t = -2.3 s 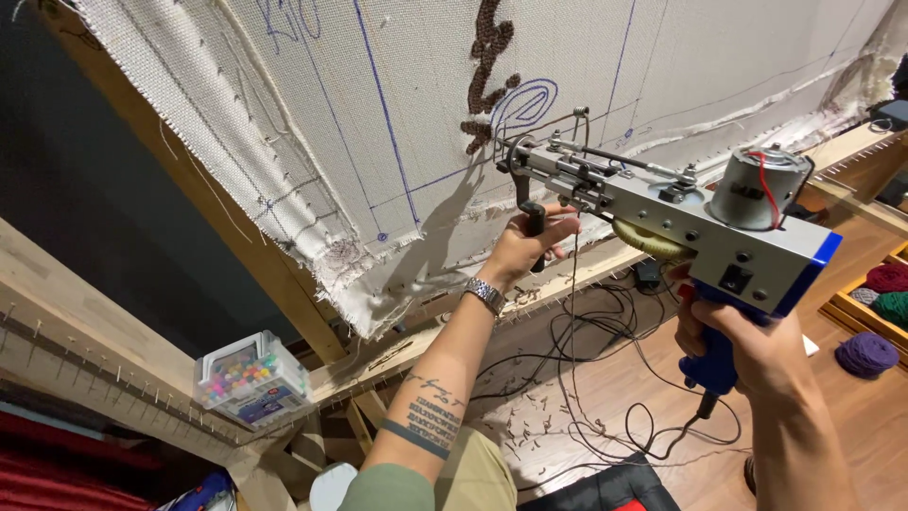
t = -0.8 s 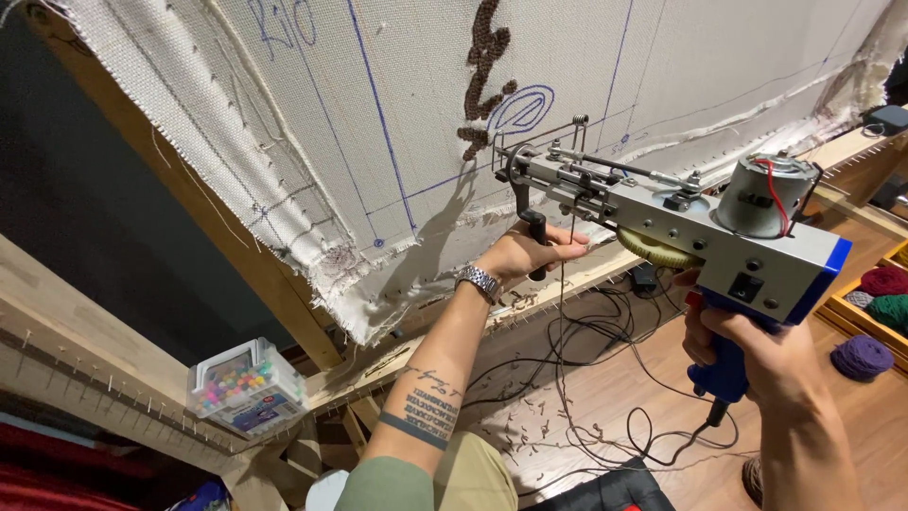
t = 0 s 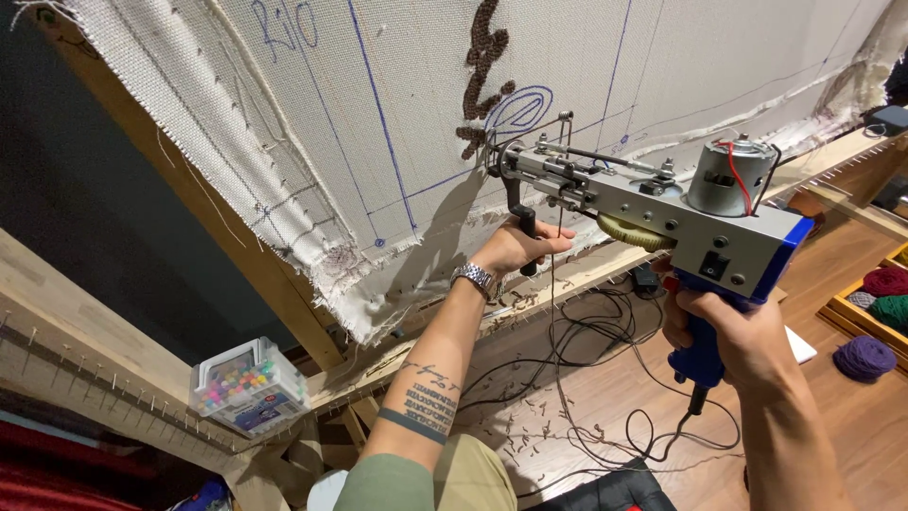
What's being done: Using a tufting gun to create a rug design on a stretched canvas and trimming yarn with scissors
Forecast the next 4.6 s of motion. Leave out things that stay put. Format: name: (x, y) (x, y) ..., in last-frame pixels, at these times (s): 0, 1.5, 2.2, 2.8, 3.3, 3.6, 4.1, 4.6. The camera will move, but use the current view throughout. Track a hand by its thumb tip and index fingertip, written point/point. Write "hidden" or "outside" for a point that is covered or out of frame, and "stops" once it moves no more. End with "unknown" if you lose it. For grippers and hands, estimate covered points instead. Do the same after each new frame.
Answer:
silver and blue tufting gun: (670, 223) (616, 204) (621, 187) (692, 216) (709, 218) (682, 222) (676, 218) (670, 214)
brown yarn strand: (555, 258) (551, 227) (546, 212) (570, 230) (579, 236) (574, 247) (571, 247) (567, 245)
left hand: (570, 245)/(568, 250) (530, 196)/(528, 189) (540, 185)/(534, 182) (576, 201)/(591, 207) (581, 210)/(593, 206) (579, 222)/(588, 224) (575, 224)/(582, 222) (574, 221)/(578, 220)
right hand: (681, 291)/(667, 272) (615, 264)/(606, 254) (621, 254)/(612, 246) (707, 293)/(676, 260) (724, 301)/(688, 271) (699, 302)/(677, 283) (692, 298)/(673, 280) (685, 294)/(663, 267)

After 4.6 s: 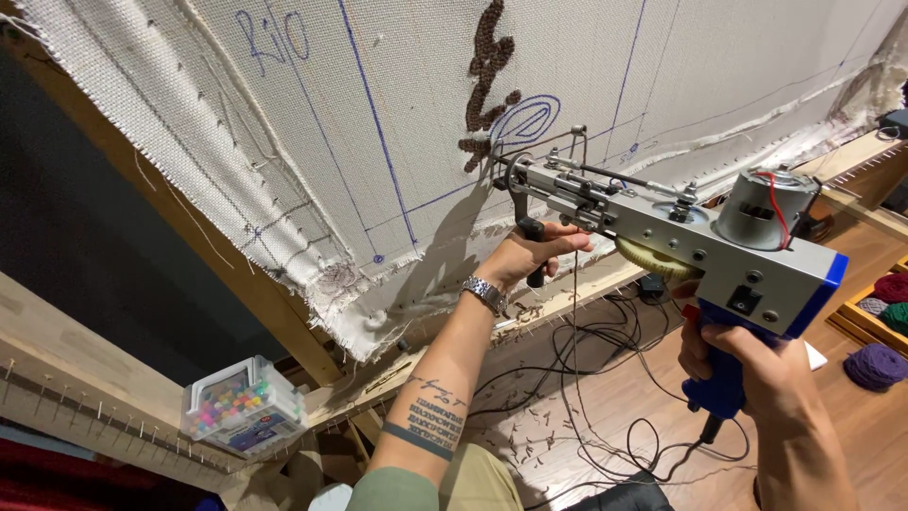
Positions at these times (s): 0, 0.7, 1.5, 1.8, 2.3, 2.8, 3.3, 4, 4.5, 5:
silver and blue tufting gun: (690, 238) (635, 228) (636, 210) (640, 207) (707, 230) (757, 242) (708, 243) (652, 225) (631, 223) (636, 203)
brown yarn strand: (576, 265) (553, 243) (564, 228) (555, 228) (579, 254) (607, 262) (590, 272) (567, 245) (557, 237) (564, 225)
left hand: (584, 241)/(588, 239) (542, 207)/(538, 209) (538, 195)/(547, 194) (536, 191)/(538, 186) (586, 226)/(595, 226) (612, 235)/(620, 236) (599, 253)/(605, 242) (563, 215)/(558, 221) (545, 203)/(547, 203) (539, 192)/(542, 189)
right hand: (709, 330)/(682, 297) (640, 298)/(633, 289) (642, 280)/(632, 267) (642, 278)/(635, 265) (728, 319)/(699, 289) (779, 344)/(728, 294) (733, 338)/(702, 306) (661, 301)/(652, 283) (642, 290)/(634, 283) (644, 278)/(633, 263)

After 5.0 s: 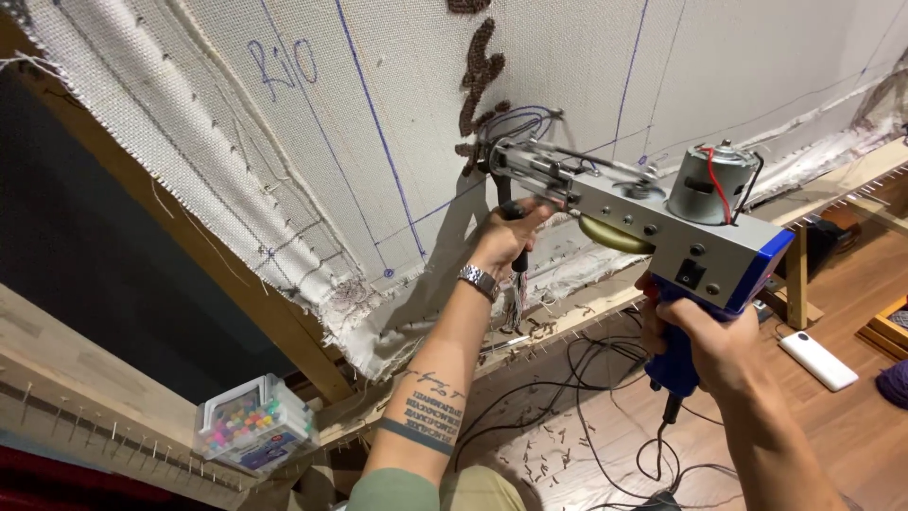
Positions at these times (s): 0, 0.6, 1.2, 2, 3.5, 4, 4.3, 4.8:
silver and blue tufting gun: (651, 227) (682, 239) (787, 269) (718, 264) (650, 236) (656, 222) (689, 245) (773, 269)
brown yarn strand: (576, 247) (585, 254) (623, 276) (599, 298) (586, 262) (593, 246) (595, 261) (633, 278)
left hand: (550, 213)/(552, 211) (572, 222)/(573, 221) (626, 248)/(637, 246) (607, 275)/(606, 274) (554, 215)/(538, 216) (555, 205)/(546, 201) (578, 229)/(581, 229) (632, 250)/(644, 247)
right hand: (662, 309)/(649, 292) (696, 328)/(671, 300) (815, 384)/(771, 341) (755, 370)/(716, 322) (662, 312)/(656, 304) (664, 302)/(657, 292) (701, 333)/(673, 293) (806, 382)/(769, 340)

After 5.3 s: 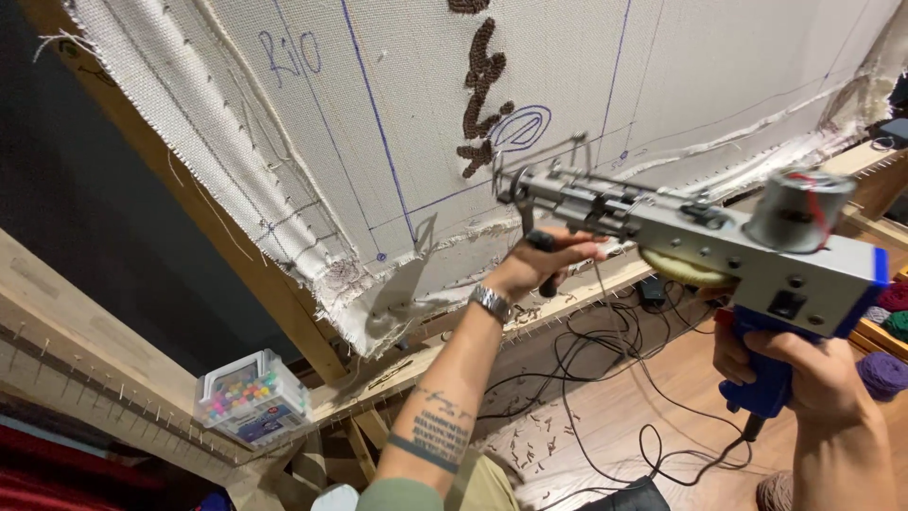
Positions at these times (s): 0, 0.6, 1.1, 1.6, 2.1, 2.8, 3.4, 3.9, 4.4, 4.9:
silver and blue tufting gun: (717, 244) (677, 293) (580, 310) (576, 339) (589, 326) (656, 327) (700, 283) (697, 237) (685, 234) (648, 226)
brown yarn strand: (597, 274) (571, 376) (670, 367) (676, 200) (623, 268) (547, 366) (555, 318) (570, 277) (562, 271) (551, 255)
left hand: (592, 249)/(602, 253) (540, 283)/(533, 289) (481, 313)/(470, 326) (480, 343)/(474, 352) (483, 334)/(474, 341) (540, 336)/(542, 335) (561, 297)/(572, 291) (581, 240)/(584, 241) (575, 237)/(576, 236) (561, 218)/(561, 215)
right hand: (756, 339)/(719, 306) (583, 428)/(582, 417) (810, 326)/(816, 318) unknown

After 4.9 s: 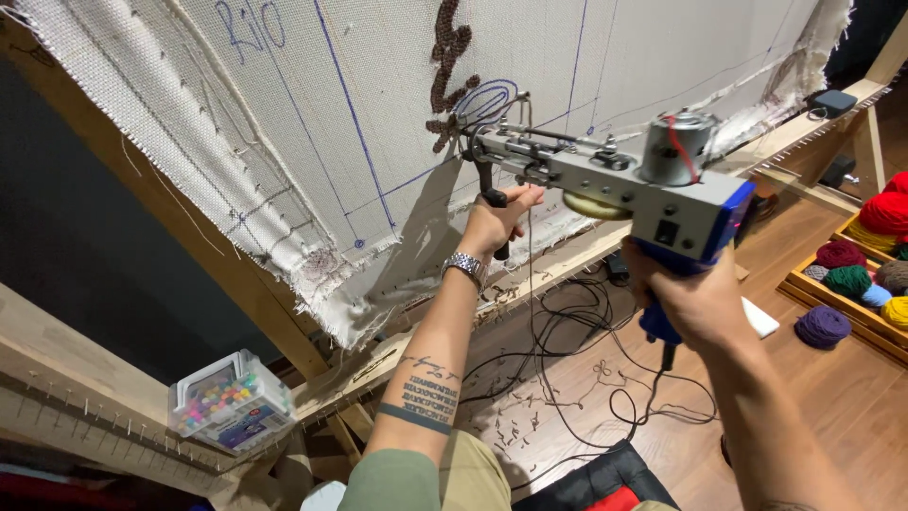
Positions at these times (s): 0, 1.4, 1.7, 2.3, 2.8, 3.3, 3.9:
silver and blue tufting gun: (624, 193) (590, 177) (596, 171) (663, 202) (711, 206) (655, 203) (643, 202)
brown yarn strand: (531, 230) (505, 201) (516, 200) (560, 225) (575, 231) (545, 250) (544, 248)
left hand: (539, 192)/(537, 190) (506, 163)/(507, 163) (510, 162)/(505, 161) (554, 197)/(555, 193) (581, 194)/(591, 194) (561, 222)/(558, 226) (556, 220)/(554, 225)
right hand: (627, 253)/(638, 253) (583, 229)/(591, 219) (588, 230)/(593, 222) (657, 272)/(659, 253) (698, 278)/(693, 273) (661, 274)/(662, 256) (645, 270)/(643, 247)

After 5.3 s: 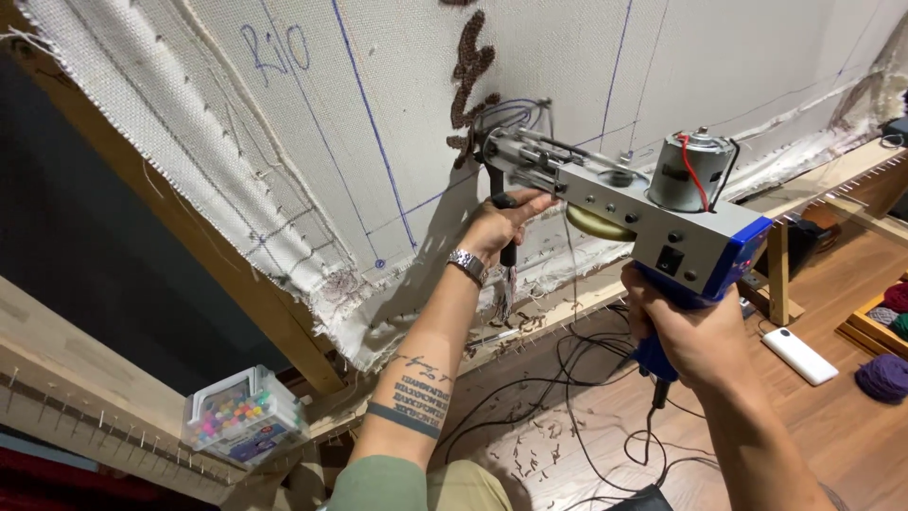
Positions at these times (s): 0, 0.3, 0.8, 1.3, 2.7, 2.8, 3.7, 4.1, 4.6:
silver and blue tufting gun: (631, 216) (634, 204) (672, 222) (752, 243) (797, 271) (810, 273) (612, 393) (603, 419) (634, 425)
brown yarn strand: (570, 248) (556, 231) (573, 248) (607, 264) (621, 250) (623, 254) (682, 411) (695, 447) (714, 442)
left hand: (549, 202)/(549, 199) (545, 195)/(547, 191) (571, 215)/(576, 207) (609, 233)/(617, 232) (631, 215)/(636, 218) (635, 217)/(639, 222) (540, 404)/(531, 407) (572, 420)/(571, 425) (610, 429)/(611, 428)
right hand: (629, 280)/(635, 268) (630, 274)/(635, 264) (666, 297)/(664, 268) (742, 329)/(738, 310) (772, 349)/(767, 332) (783, 347)/(771, 334) (667, 433)/(680, 408) (718, 456)/(726, 457) (714, 461)/(716, 462)

